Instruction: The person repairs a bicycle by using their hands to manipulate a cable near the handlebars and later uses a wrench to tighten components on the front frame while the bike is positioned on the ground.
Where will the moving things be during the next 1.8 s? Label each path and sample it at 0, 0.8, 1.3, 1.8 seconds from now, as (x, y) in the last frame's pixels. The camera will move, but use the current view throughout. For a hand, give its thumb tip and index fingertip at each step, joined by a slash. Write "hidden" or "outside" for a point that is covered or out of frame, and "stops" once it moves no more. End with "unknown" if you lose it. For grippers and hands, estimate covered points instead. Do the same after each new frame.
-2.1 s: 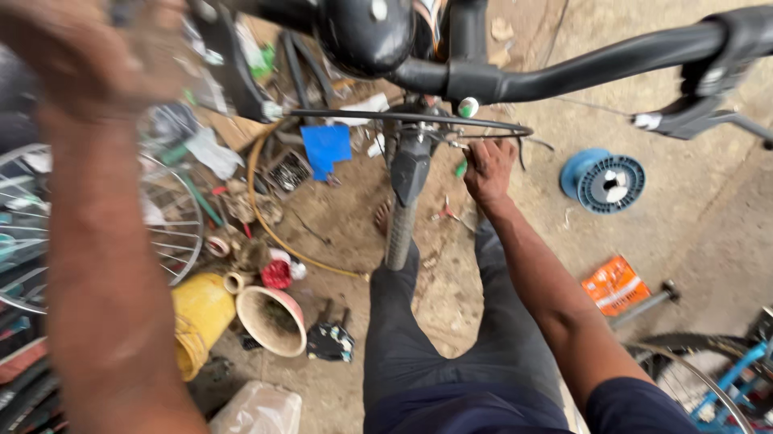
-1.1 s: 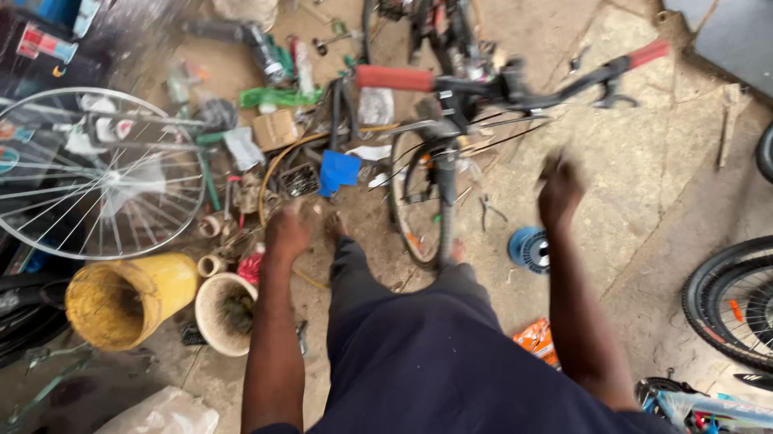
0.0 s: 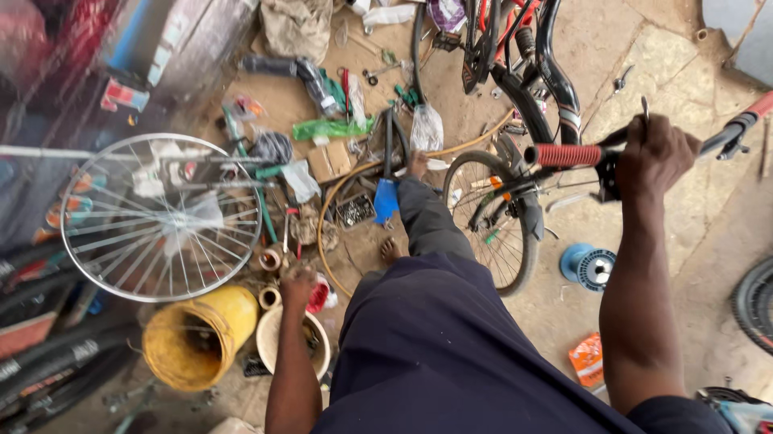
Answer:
black bicycle with red grips: (550, 84) (581, 30) (552, 48) (549, 52)
small silver wrench: (645, 112) (639, 105) (642, 152) (653, 163)
left hand: (311, 263)/(314, 266) (369, 67)/(362, 70) outside outside
right hand: (641, 125)/(639, 134) (635, 112)/(638, 110) (632, 157)/(643, 153) (636, 173)/(645, 169)

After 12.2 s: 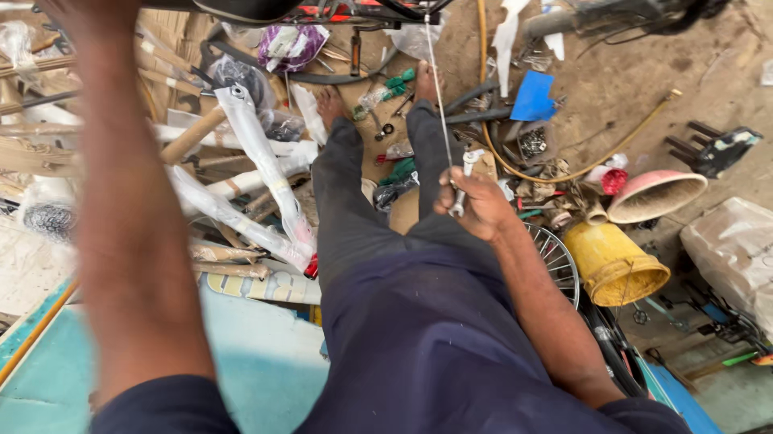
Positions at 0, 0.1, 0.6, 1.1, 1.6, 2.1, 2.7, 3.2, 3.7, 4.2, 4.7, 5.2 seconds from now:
small silver wrench: (464, 183) (464, 191) (479, 172) (508, 208) (575, 183) (477, 185) hidden hidden hidden hidden (387, 182) (343, 181)
black cable housing: hidden hidden hidden hidden hidden hidden outside outside (739, 73) (697, 118) (650, 169) (595, 190)
right hand: (457, 170)/(446, 183) (455, 177)/(444, 188) (464, 178)/(453, 178) (498, 222)/(489, 229) (560, 185)/(557, 181) (552, 124)/(548, 111) outside outside (755, 108)/(747, 102) (619, 129)/(612, 121) (430, 182)/(424, 166) (376, 181)/(372, 163)

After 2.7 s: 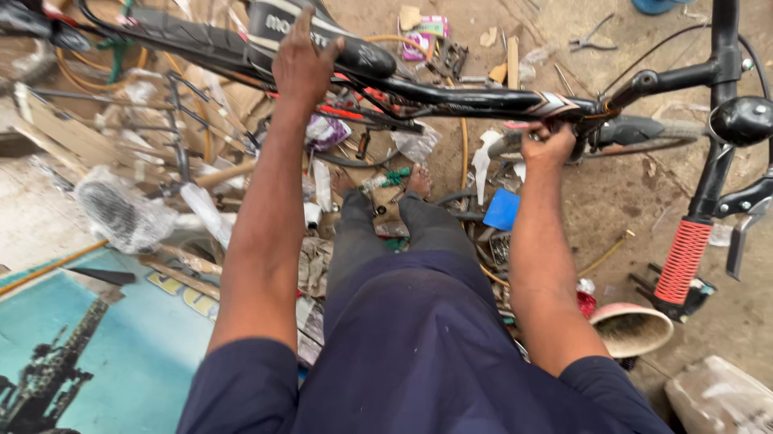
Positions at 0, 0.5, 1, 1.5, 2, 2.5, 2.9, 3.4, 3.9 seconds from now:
small silver wrench: hidden hidden hidden hidden (342, 202) (311, 194) (306, 185) hidden hidden
black cable housing: (565, 121) (632, 164) (598, 178) (559, 194) (513, 213) (476, 222) (489, 213) (499, 173) (480, 162)
left hand: (341, 41)/(309, 7) (345, 51)/(318, 19) (345, 49)/(321, 14) (368, 150)/(379, 157) (341, 175)/(365, 180) (323, 190)/(336, 194) (314, 182)/(309, 187) (301, 7)/(289, 9) (296, 8)/(287, 25)
right hand: (567, 111)/(561, 109) (597, 130)/(593, 125) (628, 213)/(622, 208) (532, 213)/(526, 206) (367, 201)/(366, 190) (332, 195)/(333, 183) (329, 186)/(329, 181) (362, 115)/(363, 111) (364, 110)/(362, 103)

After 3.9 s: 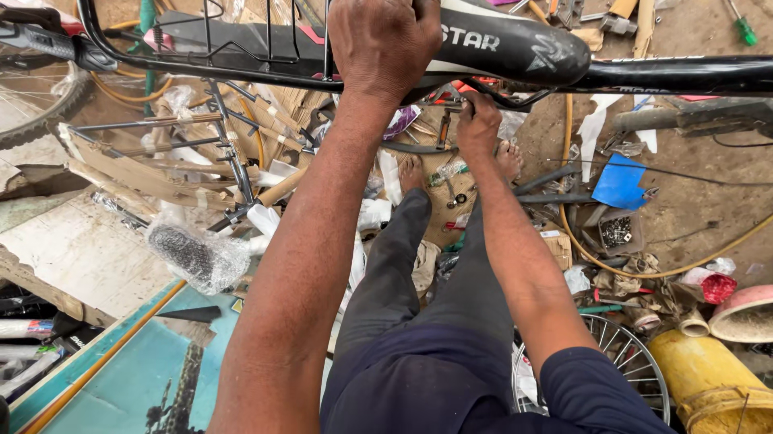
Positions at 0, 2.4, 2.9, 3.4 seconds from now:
black cable housing: (664, 171) (638, 169) (631, 163) (635, 162)

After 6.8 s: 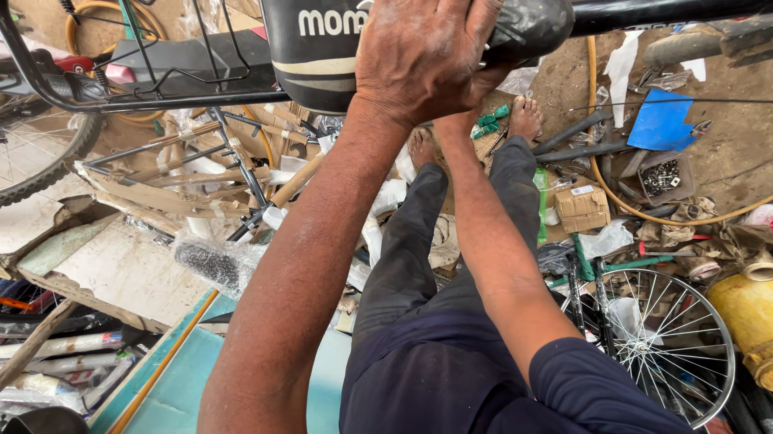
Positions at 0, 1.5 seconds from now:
black bicycle with red grips: (598, 14) (540, 3)
left hand: (517, 51)/outside (402, 217)/(403, 216)
right hand: (431, 80)/(456, 64) (528, 48)/(570, 7)

